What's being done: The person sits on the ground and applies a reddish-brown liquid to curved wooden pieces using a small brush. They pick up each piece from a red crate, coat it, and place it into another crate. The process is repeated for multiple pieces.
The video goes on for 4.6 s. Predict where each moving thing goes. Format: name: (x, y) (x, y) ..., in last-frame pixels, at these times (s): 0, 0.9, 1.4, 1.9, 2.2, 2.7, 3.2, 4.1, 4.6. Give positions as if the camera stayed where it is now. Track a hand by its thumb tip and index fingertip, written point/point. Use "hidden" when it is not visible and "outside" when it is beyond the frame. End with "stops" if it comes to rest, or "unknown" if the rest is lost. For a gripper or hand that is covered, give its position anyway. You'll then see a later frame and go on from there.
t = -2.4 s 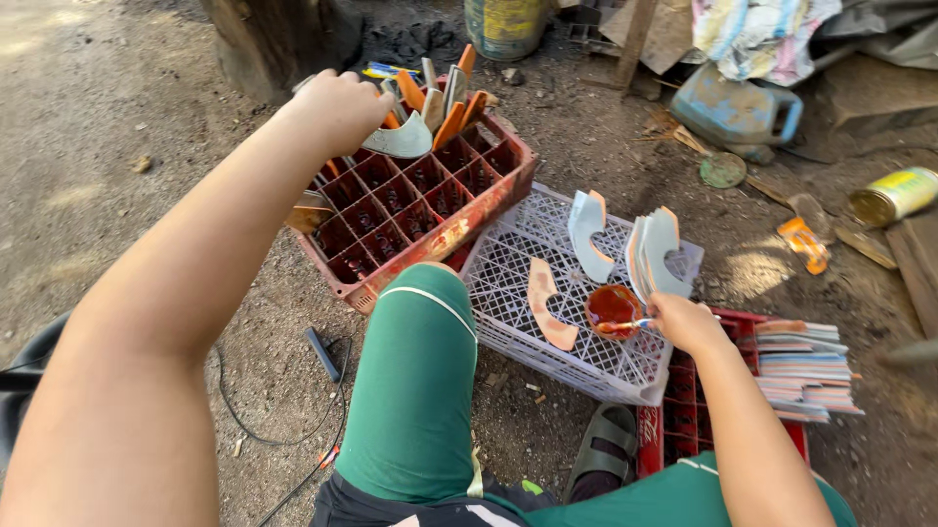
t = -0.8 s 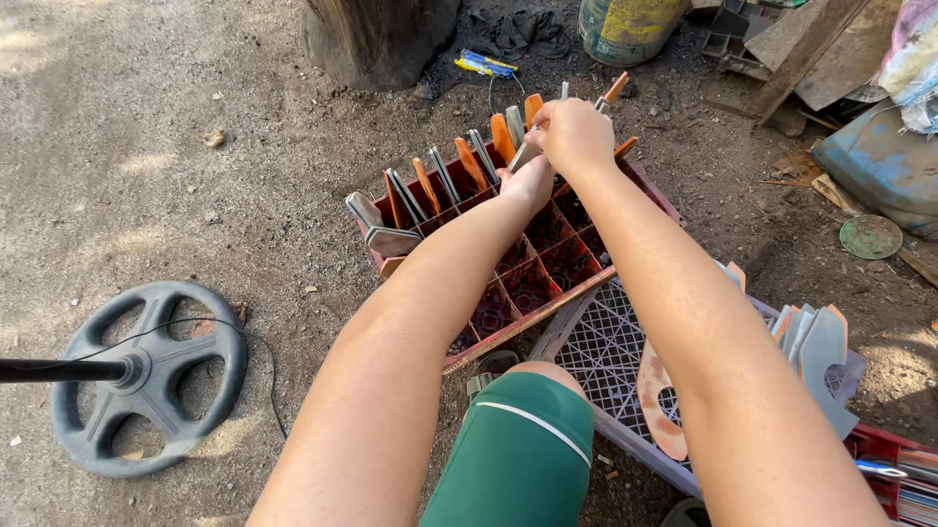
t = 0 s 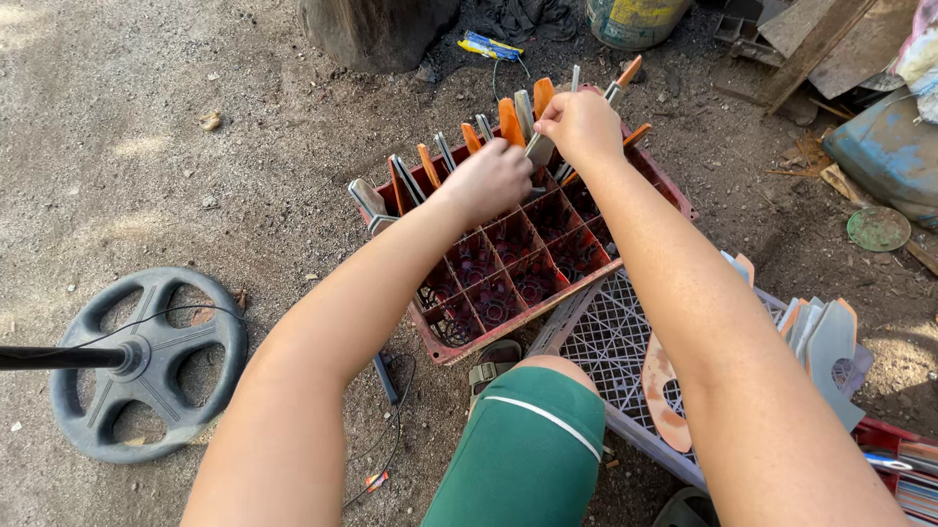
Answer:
left hand: (502, 191)/(506, 184) (520, 174)/(509, 151) (525, 164)/(513, 141) (528, 159)/(519, 141) (523, 165)/(508, 141) (522, 165)/(511, 136) (528, 176)/(527, 144) (514, 161)/(520, 149) (525, 98)/(522, 68)
right hand: (538, 127)/(549, 124) (606, 126)/(587, 120) (588, 114)/(585, 106) (580, 106)/(572, 97) (582, 111)/(573, 101) (589, 113)/(578, 106) (585, 113)/(579, 103) (577, 106)/(582, 107) (606, 108)/(613, 90)

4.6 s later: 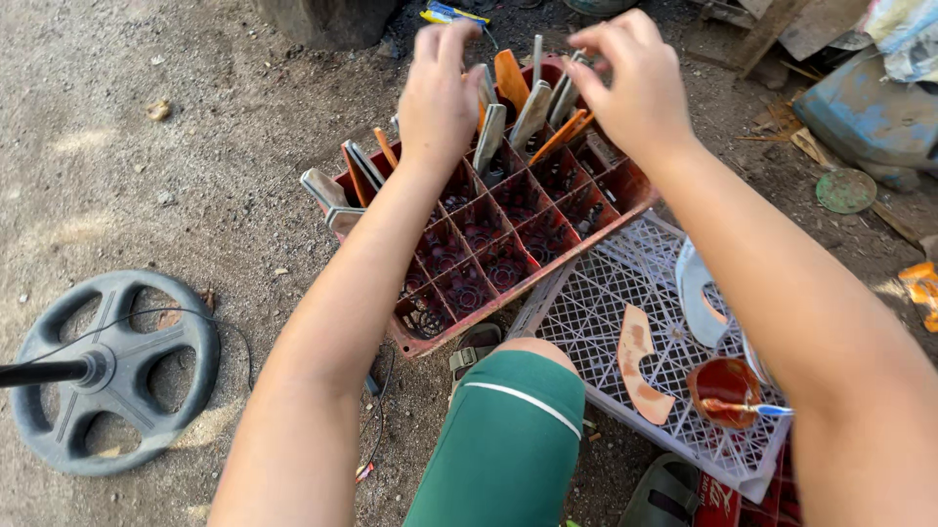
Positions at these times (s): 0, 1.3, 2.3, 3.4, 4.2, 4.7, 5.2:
peach curved piece: (633, 366) (657, 369) (662, 363) (662, 363) (650, 365) (659, 360) (658, 353)
blue and white toothbrush: (747, 408) (756, 410) (755, 407) (755, 391) (860, 458) (799, 459) (815, 458)
left hand: (480, 67)/(473, 32) (661, 391)/(631, 347) (726, 427)/(722, 362) (697, 413)/(686, 347) (641, 378)/(624, 336) (665, 379)/(628, 341) (655, 361)/(625, 329)
right hand: (570, 73)/(576, 52) (824, 424)/(795, 409) (788, 428)/(794, 426) (764, 424)/(756, 421) (872, 502)/(880, 497) (817, 493)/(829, 487) (826, 496)/(839, 484)

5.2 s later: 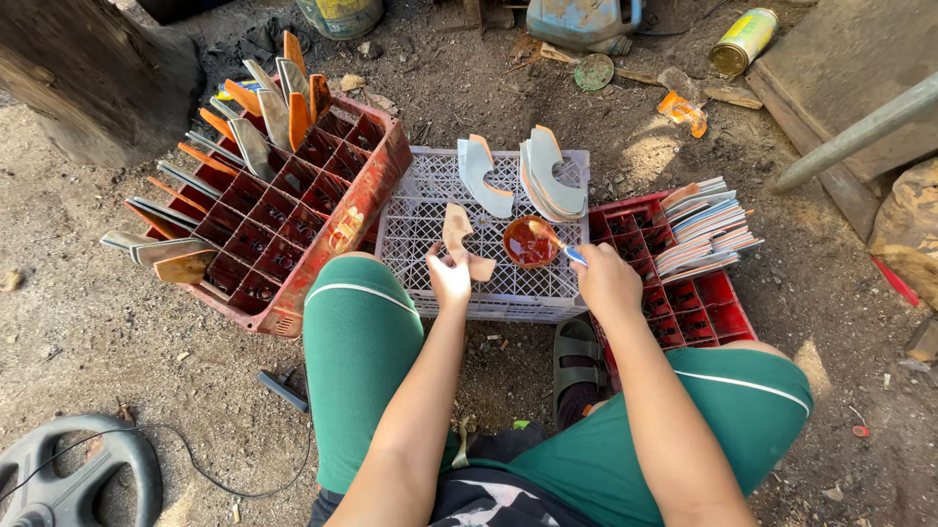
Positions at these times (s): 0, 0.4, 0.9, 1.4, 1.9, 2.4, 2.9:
peach curved piece: (457, 243) (453, 175) (478, 210) (504, 210) (515, 214) (500, 210) (509, 212)
blue and white toothbrush: (563, 246) (562, 233) (568, 214) (538, 242) (563, 231) (552, 243) (566, 228)
left hand: (466, 253)/(439, 243) (442, 196)/(440, 182) (455, 213)/(470, 209) (477, 215)/(493, 222) (488, 219)/(498, 232) (475, 214)/(486, 218) (478, 208)/(495, 227)
right hand: (570, 263)/(576, 251) (571, 252)/(577, 238) (582, 234)/(564, 234) (544, 251)/(551, 245) (553, 242)/(559, 245) (553, 251)/(559, 250) (568, 241)/(575, 241)

